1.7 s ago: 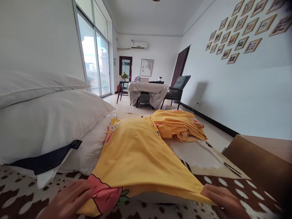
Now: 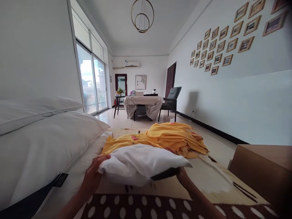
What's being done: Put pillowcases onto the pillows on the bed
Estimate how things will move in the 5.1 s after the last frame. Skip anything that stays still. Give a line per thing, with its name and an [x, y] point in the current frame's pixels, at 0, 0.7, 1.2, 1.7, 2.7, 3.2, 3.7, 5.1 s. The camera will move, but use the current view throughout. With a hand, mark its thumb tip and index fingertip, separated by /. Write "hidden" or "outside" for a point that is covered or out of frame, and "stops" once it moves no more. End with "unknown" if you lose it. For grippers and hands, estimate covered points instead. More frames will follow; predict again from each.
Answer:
white pillow with navy stripe: [141, 163] [135, 176] [133, 178] [130, 169] [129, 172] [132, 175] [133, 177] [136, 179]
left hand: [102, 164]/[107, 161] [132, 159]/[132, 164] [137, 155]/[137, 160] [129, 147]/[126, 155] [124, 146]/[120, 154] [132, 154]/[129, 163] unknown

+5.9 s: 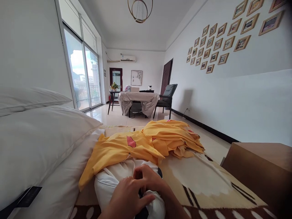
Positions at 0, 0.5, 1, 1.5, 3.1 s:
white pillow with navy stripe: [130, 186] [131, 186] [136, 182] [139, 184] [130, 186]
left hand: [152, 196]/[146, 197] [141, 174]/[132, 185] [142, 172]/[141, 183] [136, 167]/[134, 174] [137, 161]/[134, 178]
right hand: [136, 187]/[135, 184] [150, 168]/[147, 165] [174, 158]/[169, 171] [186, 163]/[181, 177] unknown

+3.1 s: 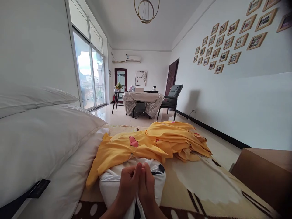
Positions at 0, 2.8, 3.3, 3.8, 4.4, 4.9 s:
yellow cartoon-print pillowcase: [125, 147] [125, 147] [125, 147] [127, 158] [129, 155] [129, 154]
white pillow with navy stripe: [133, 186] [132, 185] [138, 184] [148, 197] [142, 200] [140, 202]
left hand: [141, 162]/[138, 178] [136, 168]/[125, 181] [127, 166]/[134, 162] [139, 184]/[140, 194] [131, 175]/[130, 171] [125, 171]/[130, 171]

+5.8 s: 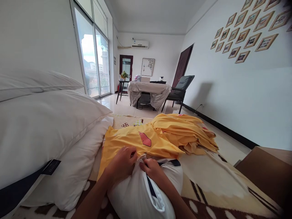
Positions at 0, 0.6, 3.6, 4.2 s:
yellow cartoon-print pillowcase: [135, 141] [137, 139] [134, 134] [136, 136]
white pillow with navy stripe: [144, 190] [147, 189] [158, 169] [138, 176]
left hand: [135, 153]/[131, 158] [136, 156]/[137, 158] [129, 150]/[129, 154] [119, 147]/[119, 148]
right hand: [141, 164]/[144, 170] [145, 157]/[150, 164] unknown

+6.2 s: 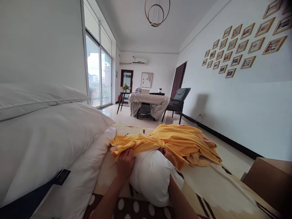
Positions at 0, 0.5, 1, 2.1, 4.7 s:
yellow cartoon-print pillowcase: [141, 143] [143, 143] [142, 141] [142, 148] [137, 150]
white pillow with navy stripe: hidden [154, 174] [154, 174] [151, 193] hidden
left hand: [130, 157]/[133, 156] [127, 160]/[131, 156] [127, 157]/[129, 162] [142, 163]/[141, 166] [131, 170]/[136, 169]

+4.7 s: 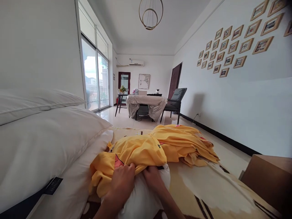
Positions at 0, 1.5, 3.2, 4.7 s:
yellow cartoon-print pillowcase: [132, 153] [130, 152] [171, 175] [184, 214]
white pillow with navy stripe: hidden [136, 203] [154, 217] outside
left hand: [127, 174]/[132, 173] [117, 185]/[121, 191] [116, 160]/[120, 153] [117, 143]/[115, 145]

